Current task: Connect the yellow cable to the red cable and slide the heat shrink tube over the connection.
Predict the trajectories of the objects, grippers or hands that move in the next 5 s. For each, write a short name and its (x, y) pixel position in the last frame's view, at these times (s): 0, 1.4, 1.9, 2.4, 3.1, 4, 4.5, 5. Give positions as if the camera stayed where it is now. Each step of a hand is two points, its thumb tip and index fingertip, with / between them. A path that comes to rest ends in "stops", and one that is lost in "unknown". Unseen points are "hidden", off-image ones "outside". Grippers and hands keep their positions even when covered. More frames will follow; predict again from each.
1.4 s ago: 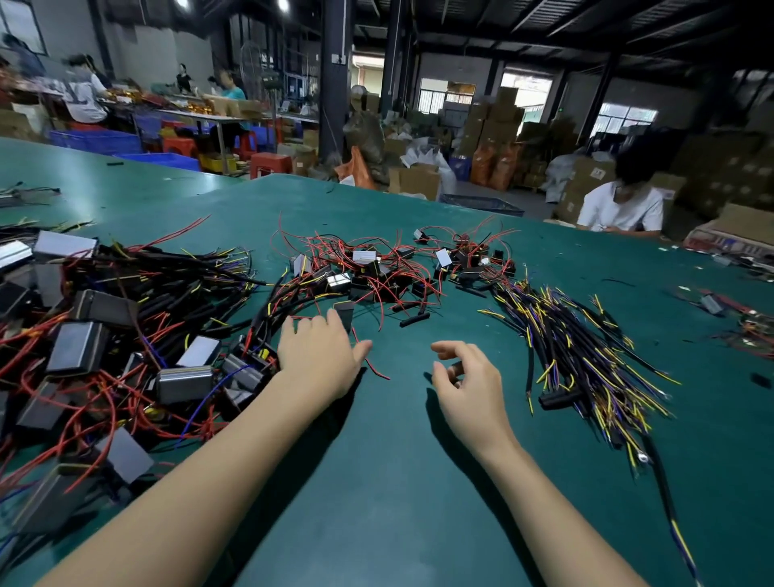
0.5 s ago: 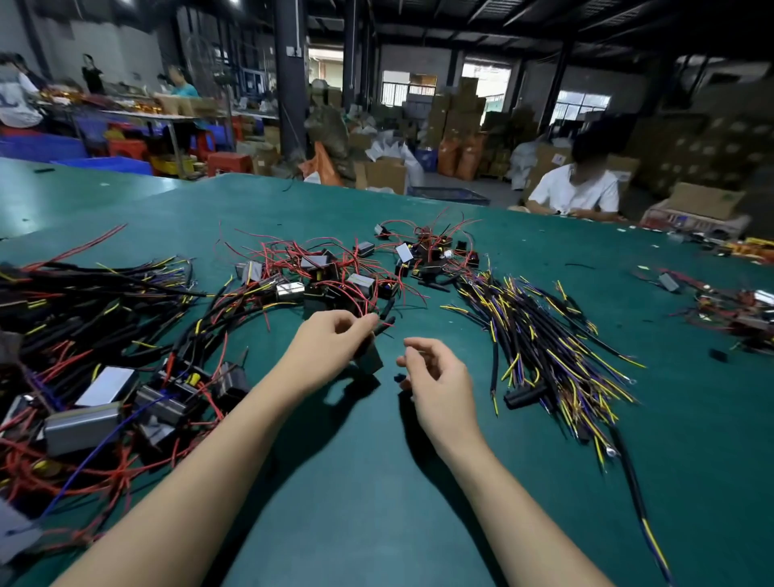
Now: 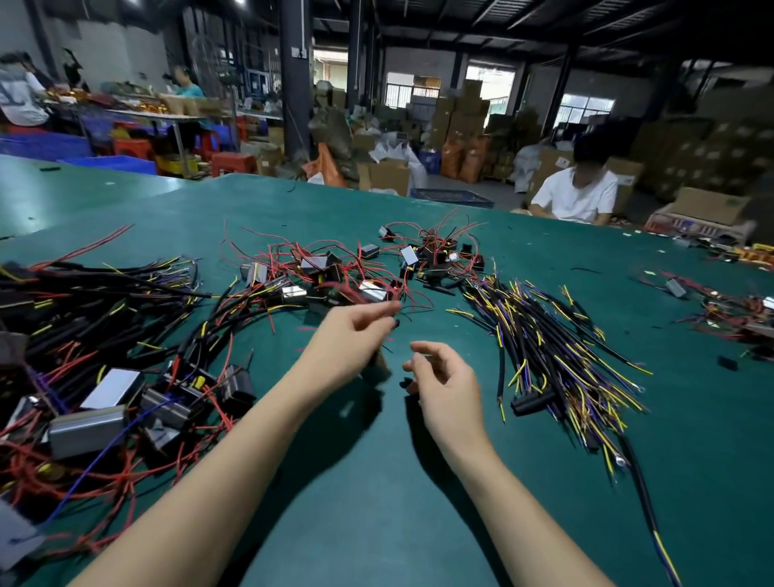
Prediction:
small grey modules with red and black wires: (375, 367) (411, 418) (432, 424) (433, 416) (428, 383) (410, 383) (395, 378) (400, 417)
left hand: (392, 317)/(406, 303) (435, 359)/(436, 352) (453, 363)/(460, 370) (459, 355)/(459, 365) (389, 310)/(392, 318) (361, 304)/(374, 305) (385, 284)/(403, 288) (419, 337)/(430, 337)
right hand: (413, 354)/(405, 346) (451, 338)/(434, 332) (451, 356)/(448, 348) (462, 342)/(457, 339) (501, 332)/(501, 329) (488, 342)/(485, 338) (470, 345)/(466, 344) (464, 367)/(455, 377)

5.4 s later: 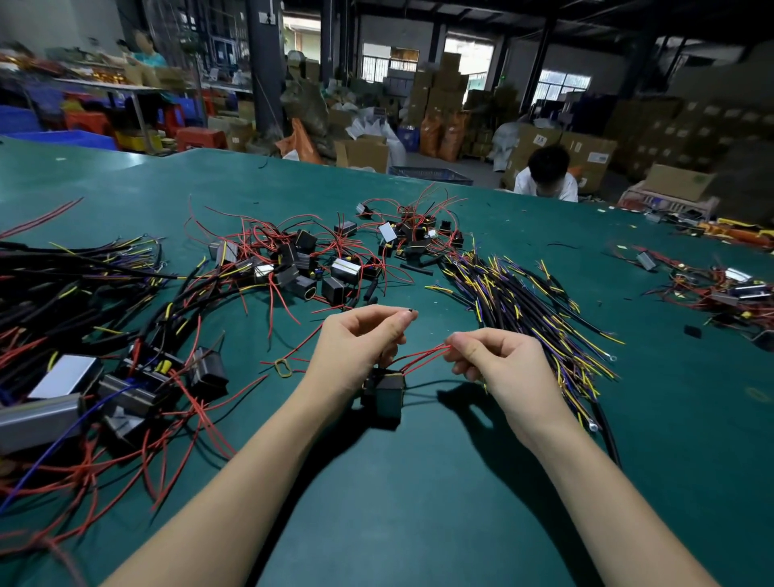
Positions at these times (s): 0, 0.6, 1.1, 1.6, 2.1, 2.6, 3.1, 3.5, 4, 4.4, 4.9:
black heat shrink tube: hidden (362, 307) (362, 307) (362, 307) (362, 307) (362, 307) (354, 300) (451, 290) (440, 294) (441, 298) (427, 314)
left hand: (413, 314)/(418, 321) (426, 331)/(434, 332) (430, 336)/(438, 339) (421, 326)/(427, 334) (426, 333)/(430, 339) (410, 327)/(415, 337) (393, 314)/(393, 326) (395, 308)/(394, 324) (401, 309)/(403, 326) (410, 314)/(421, 313) (407, 320)/(404, 332)
right hand: (451, 337)/(446, 349) (434, 330)/(433, 332) (434, 329)/(439, 344) (434, 345)/(425, 313) (438, 331)/(425, 323) (417, 280)/(407, 273) (365, 292)/(361, 292) (456, 290)/(455, 287) (444, 293)/(445, 289) (445, 295)/(446, 291) (428, 311)/(431, 310)

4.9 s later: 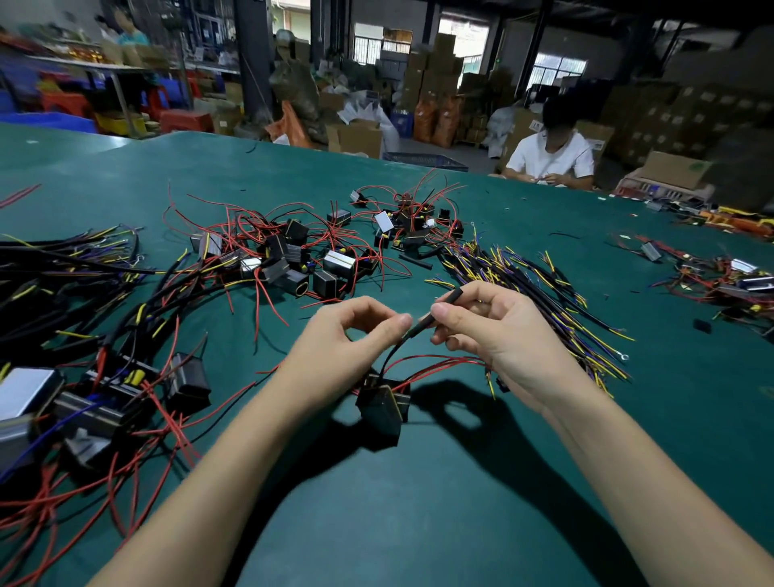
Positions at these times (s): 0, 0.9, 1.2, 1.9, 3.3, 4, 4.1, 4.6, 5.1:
small grey modules with red and black wires: (383, 404) (383, 406) (395, 406) (400, 412) (391, 403) (395, 387) stops
black heat shrink tube: (433, 315) (410, 351) (408, 355) (403, 353) (377, 333) (405, 342) stops
black heat shrink tube: (328, 309) (328, 309) (328, 309) (328, 309) (480, 359) (501, 336) (499, 339) (531, 313) (504, 321)
left hand: (410, 321)/(407, 334) (434, 345)/(439, 337) (438, 343)/(441, 343) (428, 343)/(418, 351) (396, 312)/(390, 320) (440, 345)/(407, 329) (439, 343)/(408, 329) (432, 340)/(413, 337) (431, 332)/(410, 335)
right hand: (434, 310)/(436, 309) (398, 365)/(409, 374) (438, 342)/(434, 326) (404, 248)/(399, 260) (447, 364)/(451, 367) (454, 337)/(456, 344) (459, 339)/(459, 341) (499, 305)/(487, 296) (493, 309)/(472, 310)

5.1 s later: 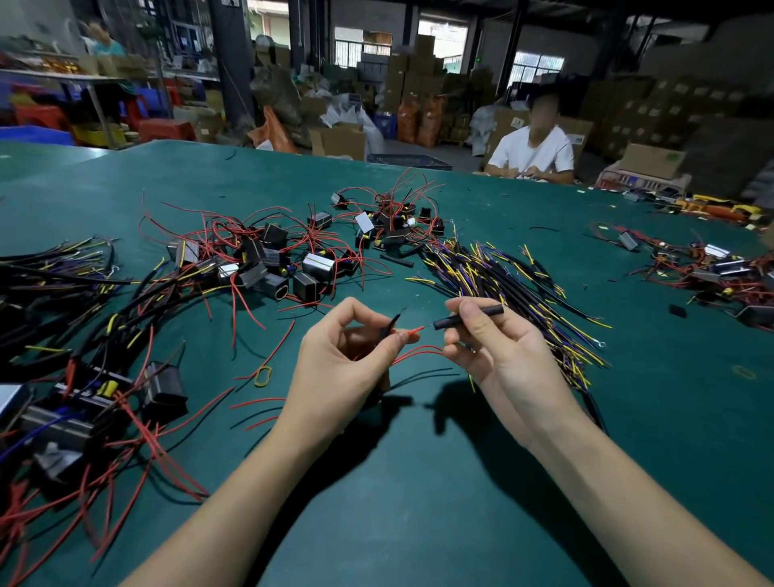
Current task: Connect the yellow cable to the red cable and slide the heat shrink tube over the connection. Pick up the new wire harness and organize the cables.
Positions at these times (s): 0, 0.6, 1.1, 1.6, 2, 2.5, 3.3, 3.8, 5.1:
small grey modules with red and black wires: (375, 387) (374, 401) (375, 401) (376, 402) (389, 380) (382, 397) (382, 386) (382, 394) (377, 409)
black heat shrink tube: (468, 316) (430, 341) (412, 351) (408, 347) (441, 328) (402, 358) (412, 348) (413, 357) (413, 373)
left hand: (406, 331)/(384, 335) (393, 320)/(391, 337) (386, 317)/(382, 335) (380, 316)/(381, 335) (369, 294)/(375, 307) (356, 310)/(366, 318) (411, 325)/(397, 320) (410, 335)/(410, 325) (393, 318)/(403, 329)
right hand: (465, 304)/(445, 307) (418, 338)/(410, 340) (390, 348)/(390, 351) (390, 348)/(388, 360) (422, 321)/(439, 350) (382, 358)/(390, 377) (424, 330)/(427, 340) (431, 342)/(438, 351) (489, 327)/(465, 344)

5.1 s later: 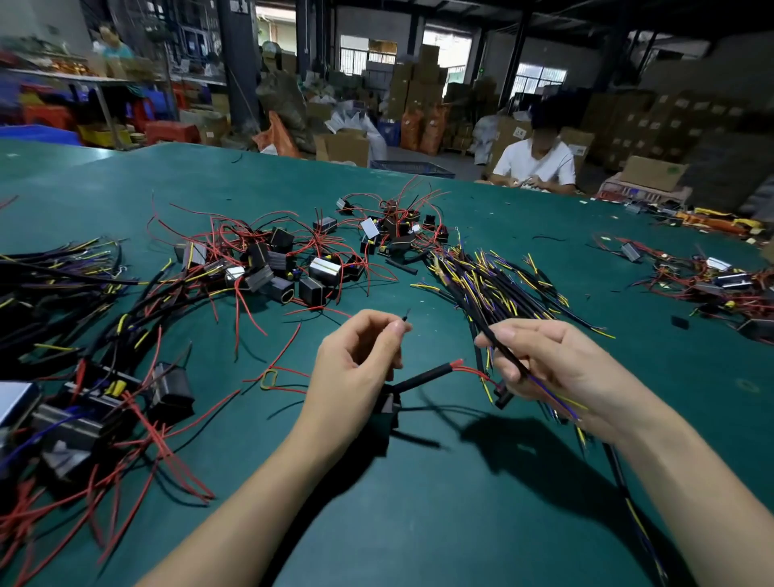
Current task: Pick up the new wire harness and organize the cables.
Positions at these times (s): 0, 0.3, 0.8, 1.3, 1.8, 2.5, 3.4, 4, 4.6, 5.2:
small grey modules with red and black wires: (383, 413) (384, 407) (378, 410) (372, 408) (374, 406) (393, 405) (398, 410) (399, 412) (394, 408) (399, 414)
black heat shrink tube: hidden (365, 344) (351, 343) (342, 340) (345, 338) hidden (394, 349) (390, 347) stops
black heat shrink tube: (422, 378) (420, 375) (410, 368) (401, 360) (401, 360) (426, 377) (437, 386) (438, 388) (433, 385) (435, 393)
black cable with yellow and purple wires: (510, 356) (470, 362) (455, 354) (451, 343) (528, 274) hidden hidden hidden hidden hidden
black cable with yellow and purple wires and ring terminal: hidden hidden hidden hidden hidden (543, 297) (514, 300) (508, 316) (496, 341) (498, 349)
left hand: (402, 323)/(411, 334) (406, 321)/(415, 326) (392, 318)/(393, 333) (380, 313)/(377, 341) (378, 309)/(389, 329) (394, 323)/(418, 296) (433, 332)/(445, 343) (432, 340)/(438, 339) (417, 332)/(422, 343) (421, 334)/(429, 353)
right hand: (496, 334)/(473, 350) (468, 356)/(447, 369) (498, 318)/(466, 356) (525, 314)/(484, 346) (573, 294)/(554, 288) (537, 293)/(530, 297) (488, 316)/(471, 307) (474, 324)/(459, 322) (439, 332)/(440, 328) (437, 334)/(438, 333)

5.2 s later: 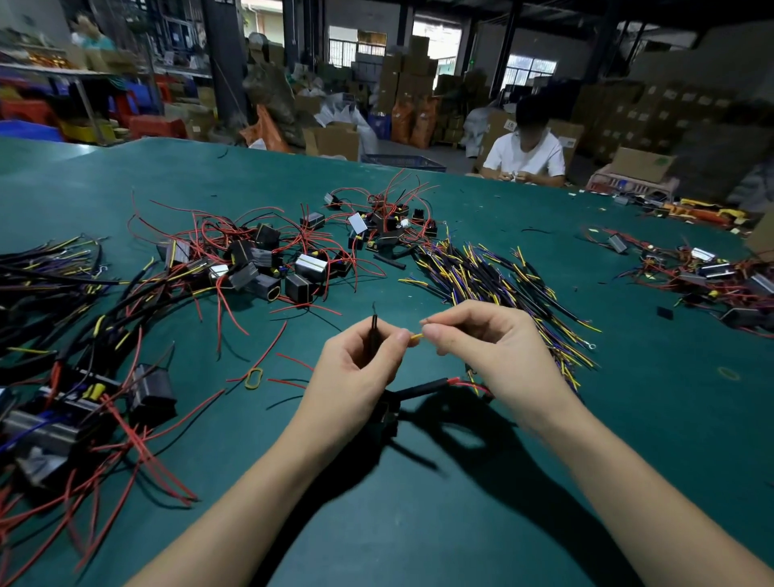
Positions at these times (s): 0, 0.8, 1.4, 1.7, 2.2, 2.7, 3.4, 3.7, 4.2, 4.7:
small grey modules with red and black wires: (385, 411) (389, 412) (391, 412) (392, 405) (393, 422) (357, 431) (374, 443) (338, 442) (350, 449) (350, 445)
black heat shrink tube: (371, 345) (389, 353) (401, 361) (402, 362) (404, 364) (381, 385) (393, 365) (368, 380) (389, 362) hidden
black heat shrink tube: (421, 390) (431, 390) (430, 398) (427, 393) (424, 419) (405, 432) (400, 438) (339, 459) (347, 474) (338, 460)
black cable with yellow and purple wires and ring terminal: (484, 345) (521, 330) (529, 340) (537, 347) (533, 355) (546, 327) (537, 343) (523, 339) (516, 351) (494, 351)
left hand: (407, 331)/(415, 350) (418, 339)/(431, 324) (430, 343)/(436, 316) (423, 338)/(426, 336) (435, 354)/(427, 352) (417, 354)/(409, 378) (425, 349)/(422, 361) (408, 350)/(406, 367) (422, 355)/(415, 362) (400, 335)/(399, 348)
right hand: (423, 331)/(423, 329) (422, 332)/(424, 334) (435, 329)/(444, 342) (439, 341)/(448, 357) (442, 353)/(445, 364) (436, 344)/(443, 358) (443, 354)/(447, 362) (422, 342)/(429, 354) (429, 354)/(434, 367) (404, 341)/(415, 350)

